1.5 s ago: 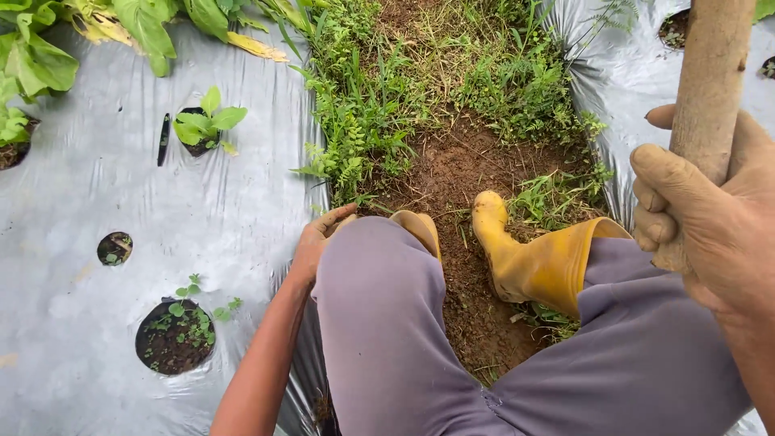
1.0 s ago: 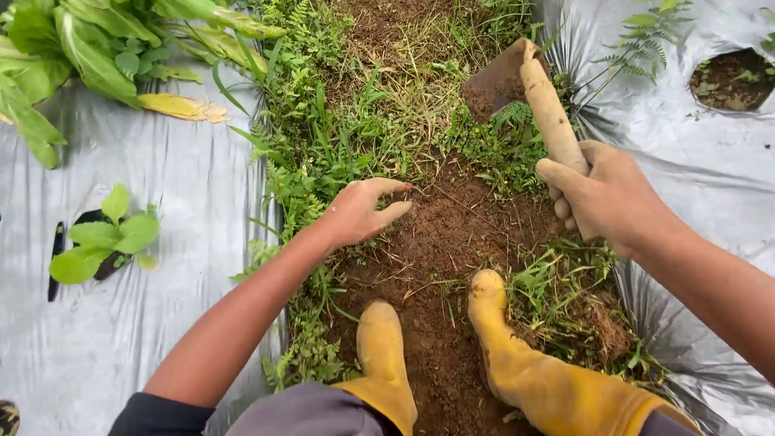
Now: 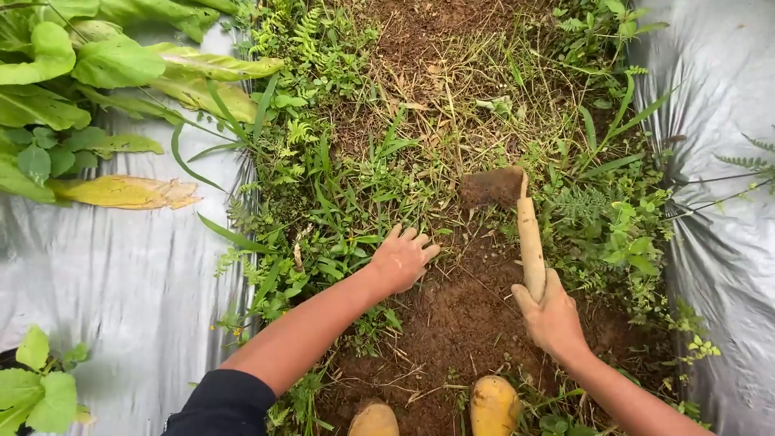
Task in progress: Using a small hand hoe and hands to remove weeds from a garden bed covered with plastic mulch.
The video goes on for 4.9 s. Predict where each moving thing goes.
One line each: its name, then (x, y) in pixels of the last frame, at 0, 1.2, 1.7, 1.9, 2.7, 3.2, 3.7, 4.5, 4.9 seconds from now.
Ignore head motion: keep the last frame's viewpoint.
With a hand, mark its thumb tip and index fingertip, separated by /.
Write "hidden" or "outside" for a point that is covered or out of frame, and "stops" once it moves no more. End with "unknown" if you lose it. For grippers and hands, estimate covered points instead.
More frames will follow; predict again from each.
small hand hoe with wooden handle: (528, 224) (495, 259) (503, 257) (507, 260) (512, 267) (522, 266) (506, 235) (508, 207) (484, 267)
left hand: (426, 272)/(441, 246) (406, 257)/(431, 246) (413, 262)/(426, 260) (410, 263)/(423, 262) (399, 268)/(416, 269) (388, 280)/(408, 277) (373, 287)/(392, 286) (391, 285)/(397, 286) (383, 285)/(398, 285)
right hand: (514, 290)/(526, 286) (489, 326)/(506, 303) (498, 320)/(511, 298) (499, 325)/(510, 308) (509, 335)/(511, 327) (510, 334)/(517, 325) (496, 300)/(506, 294) (494, 269)/(502, 266) (485, 331)/(496, 311)

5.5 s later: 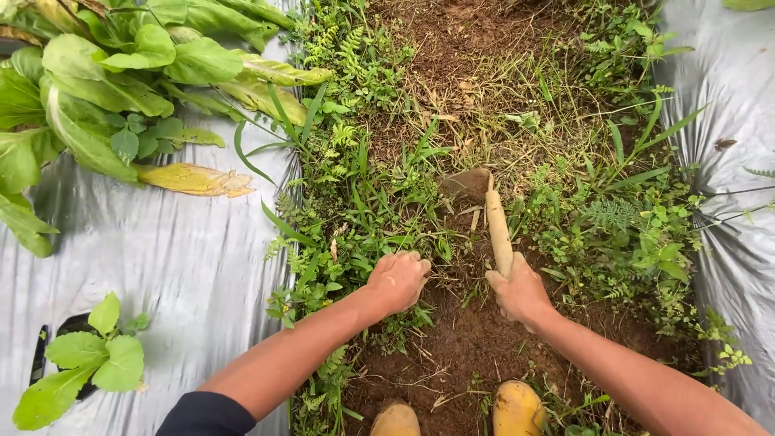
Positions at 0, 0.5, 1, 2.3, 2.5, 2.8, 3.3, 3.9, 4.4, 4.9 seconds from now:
small hand hoe with wooden handle: (495, 214) (483, 211) (546, 133) (517, 157) (466, 230) (468, 229) (466, 224) (477, 206) (466, 238) (463, 245)
left hand: (420, 279)/(420, 276) (418, 278)/(421, 276) (414, 280)/(421, 279) (421, 278)/(424, 276) (420, 275)/(422, 275) (428, 263)/(431, 265) (409, 254)/(430, 224) (404, 269)/(417, 265) (410, 285)/(418, 286) (412, 294)/(413, 299)
right hand: (493, 279)/(501, 272) (485, 273)/(490, 266) (509, 192)/(517, 187) (494, 217)/(499, 216) (471, 285)/(476, 282) (468, 284)/(470, 280) (468, 277)/(477, 272) (467, 260)/(473, 259) (466, 292)/(470, 288) (466, 300)/(468, 298)

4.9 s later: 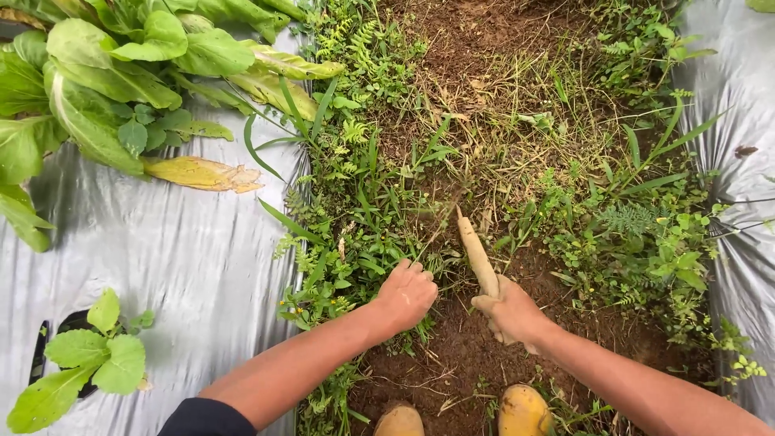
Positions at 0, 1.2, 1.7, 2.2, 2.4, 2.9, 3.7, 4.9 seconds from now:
small hand hoe with wooden handle: (475, 247) (538, 205) (523, 225) (493, 292) (518, 245) (514, 279) (531, 259) (461, 244)
left hand: (421, 296)/(421, 301) (452, 336)/(467, 306) (447, 359)/(463, 329) (447, 364)/(453, 343) (444, 361)/(457, 342) (449, 344)/(462, 291) (443, 382)/(460, 339) (394, 291)/(375, 267)
right hand: (476, 304)/(478, 302) (511, 264)/(521, 256) (506, 283)/(515, 283) (505, 359)/(513, 335) (507, 310)/(514, 305) (514, 346)/(523, 334) (515, 329)/(523, 319) (464, 307)/(471, 298)

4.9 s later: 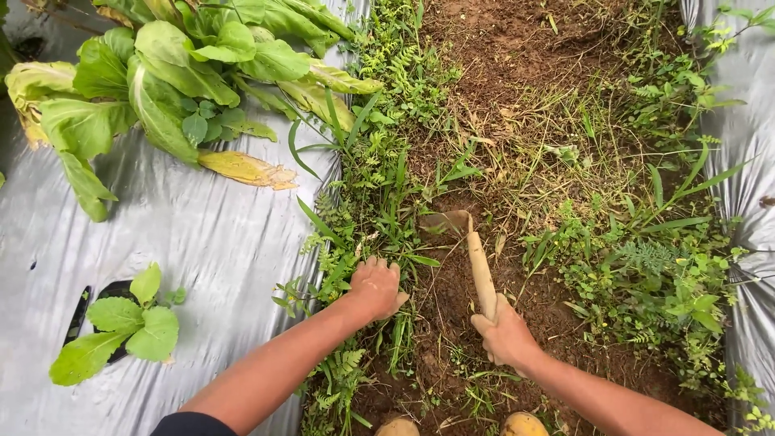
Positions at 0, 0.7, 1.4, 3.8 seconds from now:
small hand hoe with wooden handle: (478, 260) (495, 215) (467, 263) (498, 268)
left hand: (408, 299)/(391, 273) (406, 306)/(392, 286) (410, 309)/(396, 283) (404, 404)/(419, 390)
right hand: (476, 322)/(483, 315) (472, 272)/(477, 270) (459, 323)/(465, 310) (488, 337)/(495, 325)

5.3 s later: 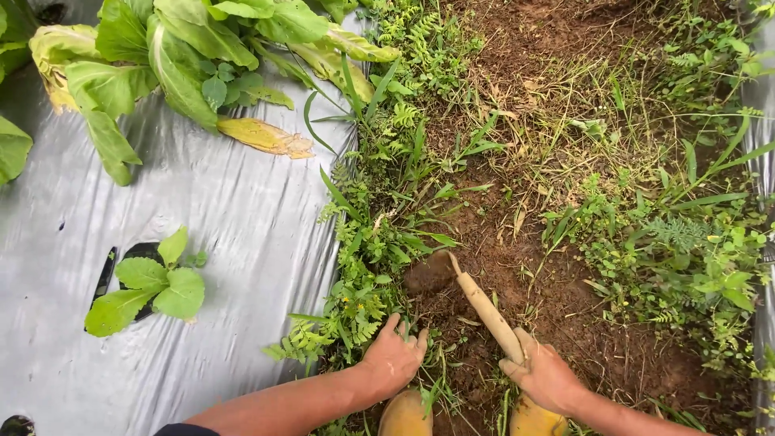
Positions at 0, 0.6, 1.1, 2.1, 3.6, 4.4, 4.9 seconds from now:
small hand hoe with wooden handle: (480, 302) (487, 260) (489, 330) (465, 319) (528, 313) (643, 392) outside
bunch of uprooted grassy weeds: (436, 369) (443, 371) (461, 378) (476, 391) (475, 372) (586, 410) outside
left hand: (391, 312)/(407, 322) (389, 323)/(409, 338) (421, 387)/(452, 372) (475, 399)/(478, 388) (469, 363)/(471, 357) (609, 401)/(562, 347) outside/(688, 422)
right hand: (500, 363)/(516, 323) (489, 332)/(508, 296) (542, 378)/(533, 360) (517, 362)/(514, 354) (561, 378)/(570, 339) outside outside

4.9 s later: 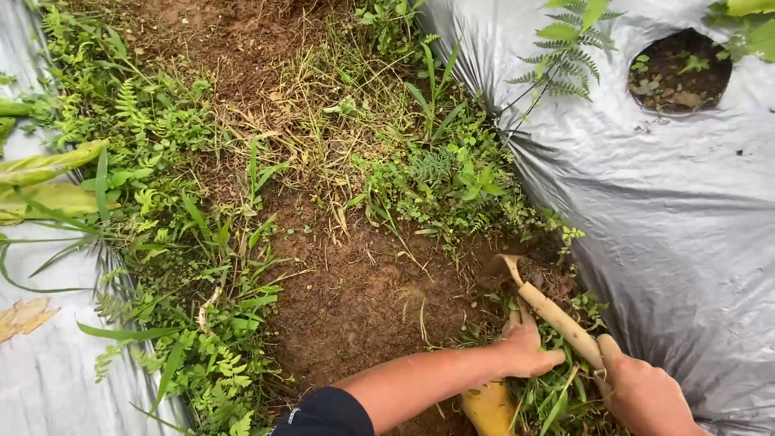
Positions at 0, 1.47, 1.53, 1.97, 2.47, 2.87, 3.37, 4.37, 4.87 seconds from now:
small hand hoe with wooden handle: (547, 310) (516, 306) (515, 306) (522, 313) (569, 298) (625, 281) (630, 287) (635, 284) (512, 226)
bunch of uprooted grassy weeds: (547, 369) (500, 312) stops
dark green fern frond: (559, 70) (559, 70) (559, 70) (559, 70) (559, 70) (559, 70) (522, 100) hidden hidden
left hand: (566, 358)/(522, 299) (517, 242)/(536, 201) (523, 236)/(546, 179) (478, 197)/(479, 163) (422, 226)/(431, 226) (523, 202)/(516, 142) (536, 200)/(488, 152) (448, 198)/(451, 208) (459, 205)/(452, 214)

